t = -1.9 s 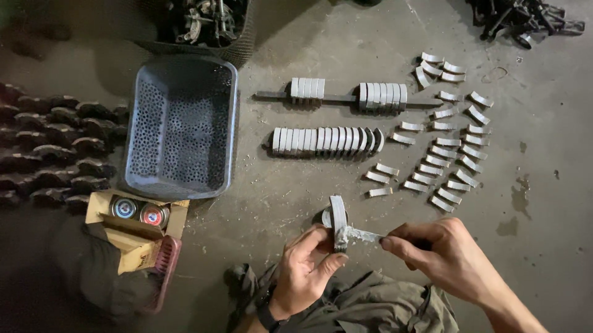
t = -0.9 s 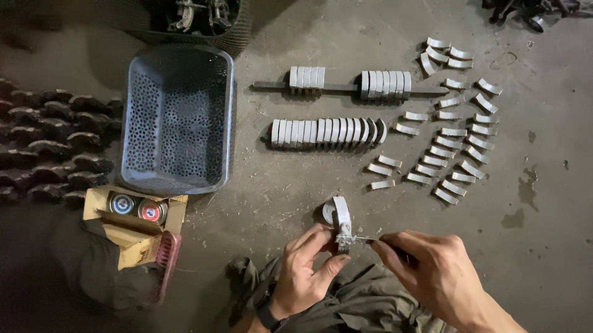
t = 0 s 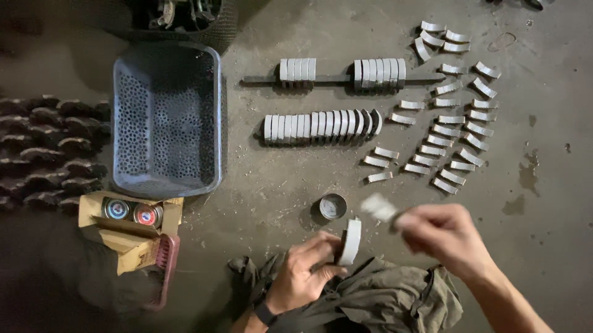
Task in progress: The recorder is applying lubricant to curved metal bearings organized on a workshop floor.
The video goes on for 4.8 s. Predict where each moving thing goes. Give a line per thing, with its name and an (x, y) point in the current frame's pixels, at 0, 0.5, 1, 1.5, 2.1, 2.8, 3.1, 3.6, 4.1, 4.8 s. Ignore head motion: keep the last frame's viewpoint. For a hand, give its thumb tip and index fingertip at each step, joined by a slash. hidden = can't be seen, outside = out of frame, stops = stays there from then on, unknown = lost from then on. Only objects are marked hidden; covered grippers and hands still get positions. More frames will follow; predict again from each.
curved metal bearing: (351, 242) (329, 107) (348, 86) stops
flat metal spatula: (393, 218) (383, 214) (376, 215) (360, 201) hidden hidden hidden hidden hidden (313, 263)
blue perforated plastic basket: (168, 120) (168, 120) (168, 120) (168, 120) (168, 120) (168, 120) (168, 120) (168, 120) (172, 138) (143, 169)
pink plastic tray: (153, 268) (153, 268) (153, 268) (153, 268) (153, 268) (153, 268) (153, 268) (151, 281) outside (199, 172)
dark crumpled cloth: (91, 270) (91, 270) (91, 270) (91, 270) (91, 270) (60, 332) (88, 304) (93, 296) outside (168, 137)
left hand: (347, 270)/(343, 255) (326, 124)/(326, 131) (326, 96)/(321, 86) (303, 109)/(299, 104) outside outside (139, 332)/outside (149, 317)/(149, 318) outside (161, 193)/(159, 193)
right hand: (405, 221)/(397, 232) (381, 224)/(374, 224) (376, 224)/(369, 225) (364, 216)/(365, 208) (353, 171)/(347, 157) (220, 279)/(221, 263) (204, 300)/(204, 283) (212, 206)/(227, 205) (222, 186)/(231, 184) (239, 141)/(244, 139)

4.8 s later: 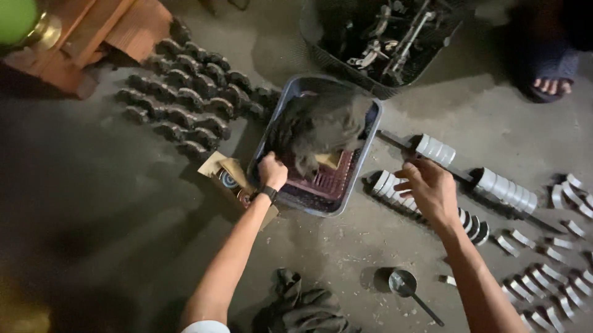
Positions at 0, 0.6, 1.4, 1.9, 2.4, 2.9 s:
blue perforated plastic basket: (317, 145) (317, 145) (335, 141) (288, 182) (248, 206) (277, 170)
pink plastic tray: (317, 165) (322, 157) (322, 157) (281, 192) (242, 220) (267, 186)
dark crumpled cloth: (321, 126) (331, 122) (331, 122) (293, 168) (252, 193) (286, 157)
cardboard box with two cans: (235, 187) (241, 182) (293, 251) (392, 300) (399, 207) (369, 286)
left hand: (278, 162)/(277, 161) (238, 176)/(218, 183) (281, 149)/(269, 134) (226, 191)/(226, 172) (192, 218)/(181, 211) (215, 186)/(215, 191)
right hand: (408, 165)/(403, 165) (371, 195)/(368, 189) (330, 274)/(332, 276) (481, 320)/(467, 305) (452, 252)/(438, 251) (432, 299)/(417, 293)

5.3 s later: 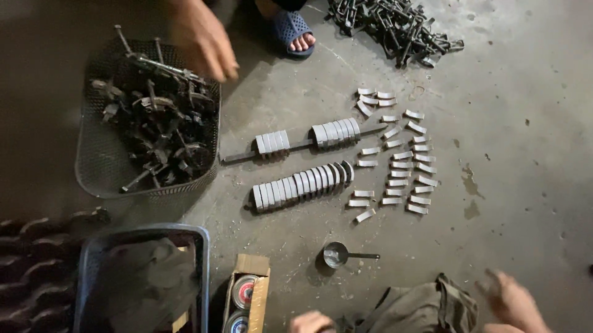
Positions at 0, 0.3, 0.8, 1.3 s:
left hand: (335, 324)/(331, 318) (398, 259)/(400, 246) (424, 130)/(421, 116) (412, 145)/(408, 129)
right hand: (485, 286)/(489, 270) (493, 219)/(498, 211) (467, 66)/(470, 64) (354, 64)/(359, 58)

